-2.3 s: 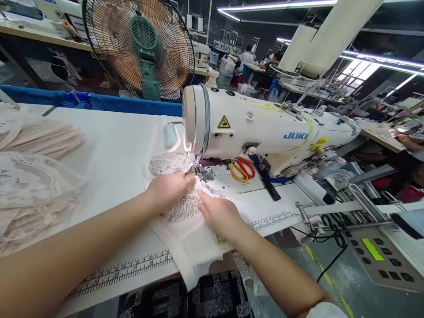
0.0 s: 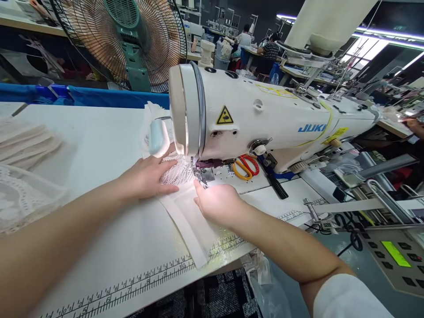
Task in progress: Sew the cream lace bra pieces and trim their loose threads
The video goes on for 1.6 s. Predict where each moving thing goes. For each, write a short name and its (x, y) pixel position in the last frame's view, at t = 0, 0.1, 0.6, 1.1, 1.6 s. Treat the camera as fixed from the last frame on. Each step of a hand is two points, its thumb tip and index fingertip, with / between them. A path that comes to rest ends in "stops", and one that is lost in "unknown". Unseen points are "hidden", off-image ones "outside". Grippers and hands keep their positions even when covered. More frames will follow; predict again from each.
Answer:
cream lace bra piece: (181, 179) (181, 176) (179, 171) (176, 168) (175, 162)
left hand: (176, 186)/(175, 162) (177, 184)/(175, 161) (174, 171)/(170, 159) (199, 222)/(203, 220) (196, 205)/(203, 204)
right hand: (202, 203)/(197, 181) (199, 203)/(196, 183) (223, 223)/(209, 211) (225, 220)/(210, 214) (224, 211)/(205, 198)

